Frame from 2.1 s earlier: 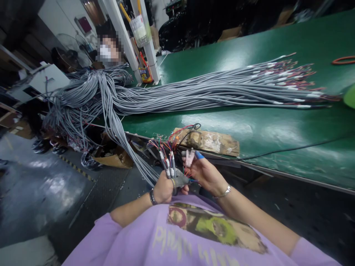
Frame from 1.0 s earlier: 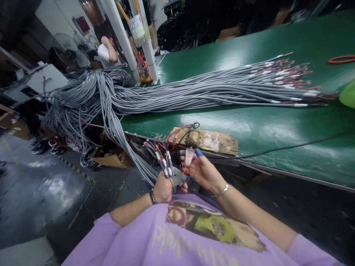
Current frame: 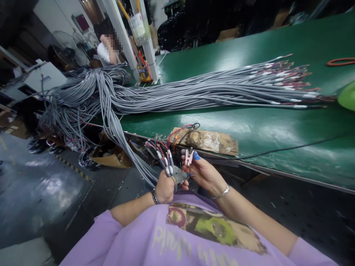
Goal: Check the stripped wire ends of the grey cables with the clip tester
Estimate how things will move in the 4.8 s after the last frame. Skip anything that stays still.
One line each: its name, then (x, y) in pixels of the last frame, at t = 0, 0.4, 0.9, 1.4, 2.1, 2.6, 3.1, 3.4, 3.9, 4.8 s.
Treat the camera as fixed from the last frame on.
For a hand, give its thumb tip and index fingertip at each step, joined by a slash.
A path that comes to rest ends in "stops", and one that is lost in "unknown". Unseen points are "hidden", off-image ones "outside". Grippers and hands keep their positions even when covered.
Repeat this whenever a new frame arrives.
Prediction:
bunch of grey cables with stripped ends: (169, 168) (170, 168) (171, 167) (169, 168) (174, 172) (171, 172) (173, 166) (174, 164) (172, 167) (171, 167)
left hand: (189, 172)/(184, 177) (191, 171)/(186, 177) (191, 171)/(186, 176) (189, 172)/(184, 176) (193, 182)/(188, 183) (191, 178)/(185, 181) (191, 173)/(184, 175) (193, 172)/(188, 173) (192, 175)/(184, 177) (191, 168)/(185, 172)
right hand: (192, 153)/(185, 154) (192, 153)/(182, 154) (191, 153)/(183, 153) (194, 150)/(182, 157) (182, 175)/(184, 178) (183, 173)/(184, 174) (191, 154)/(189, 162) (194, 150)/(184, 159) (195, 148)/(183, 156) unknown

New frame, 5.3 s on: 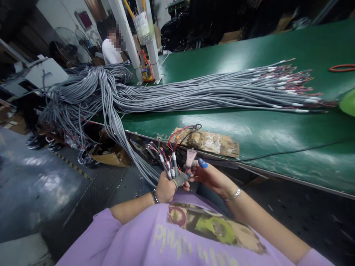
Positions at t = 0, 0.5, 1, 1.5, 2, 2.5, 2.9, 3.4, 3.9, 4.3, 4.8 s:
bunch of grey cables with stripped ends: (171, 170) (177, 173) (173, 172) (169, 171) (168, 169) (168, 170) (170, 170) (165, 169) (163, 169) (164, 166) (173, 164)
left hand: (190, 173)/(184, 177) (196, 185)/(189, 187) (193, 182)/(187, 185) (188, 175)/(183, 180) (187, 172)/(182, 178) (187, 174)/(182, 179) (187, 176)/(183, 181) (183, 172)/(180, 177) (181, 170)/(178, 174) (183, 171)/(179, 174) (193, 172)/(186, 174)
right hand: (196, 161)/(189, 169) (183, 176)/(186, 180) (181, 175)/(186, 178) (181, 169)/(182, 173) (181, 167)/(186, 172) (187, 163)/(192, 170) (180, 171)/(182, 173) (182, 172)/(184, 172) (180, 175)/(184, 176) (194, 161)/(191, 165) (192, 151)/(182, 157)

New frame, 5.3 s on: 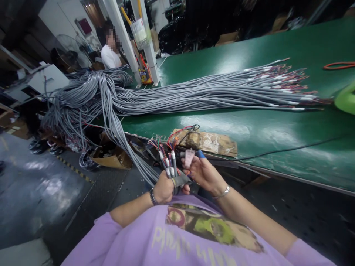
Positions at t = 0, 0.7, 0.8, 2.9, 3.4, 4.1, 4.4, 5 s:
left hand: (191, 176)/(185, 180) (191, 171)/(185, 174) (191, 172)/(185, 174) (194, 176)/(188, 179) (189, 167)/(183, 172) (189, 171)/(183, 175) (190, 176)/(185, 180) (189, 173)/(185, 180)
right hand: (194, 151)/(186, 156) (192, 152)/(180, 155) (192, 152)/(180, 155) (195, 149)/(186, 157) (194, 152)/(188, 162) (194, 156)/(187, 163) (185, 172)/(186, 175) (187, 175)/(189, 175)

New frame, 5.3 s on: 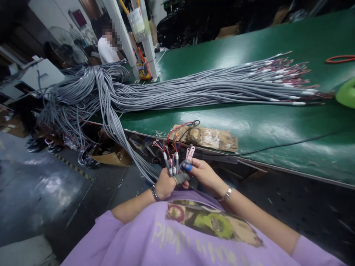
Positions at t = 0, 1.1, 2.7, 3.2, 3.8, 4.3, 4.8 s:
left hand: (192, 174)/(187, 178) (190, 172)/(184, 176) (194, 172)/(189, 177) (192, 166)/(188, 171) (192, 168)/(187, 174) (189, 169)/(185, 173) (186, 168)/(185, 173)
right hand: (183, 165)/(184, 168) (180, 167)/(184, 169) (195, 145)/(186, 153) (194, 147)/(186, 155) (197, 146)/(186, 153) (195, 154)/(188, 159) (189, 166)/(188, 168)

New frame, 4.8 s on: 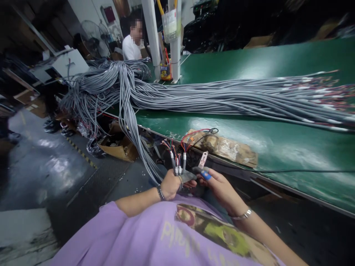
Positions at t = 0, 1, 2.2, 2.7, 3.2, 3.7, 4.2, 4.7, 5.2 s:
bunch of grey cables with stripped ends: (179, 168) (165, 162) (178, 161) (174, 167) (175, 166) (176, 168) (178, 171) (179, 171) (176, 170)
left hand: (197, 173)/(194, 178) (179, 166)/(180, 172) (199, 170)/(190, 174) (194, 170)/(188, 178) (197, 176)/(188, 179) (198, 177)/(188, 182) (198, 180)/(189, 187) (199, 180)/(188, 187) (198, 178)/(188, 185)
right hand: (200, 172)/(197, 174) (189, 183)/(190, 184) (193, 170)/(193, 168) (194, 173)/(197, 178) (188, 172)/(190, 171) (190, 170)/(192, 174) (198, 164)/(200, 169) (187, 172)/(192, 174) (191, 171)/(192, 175)

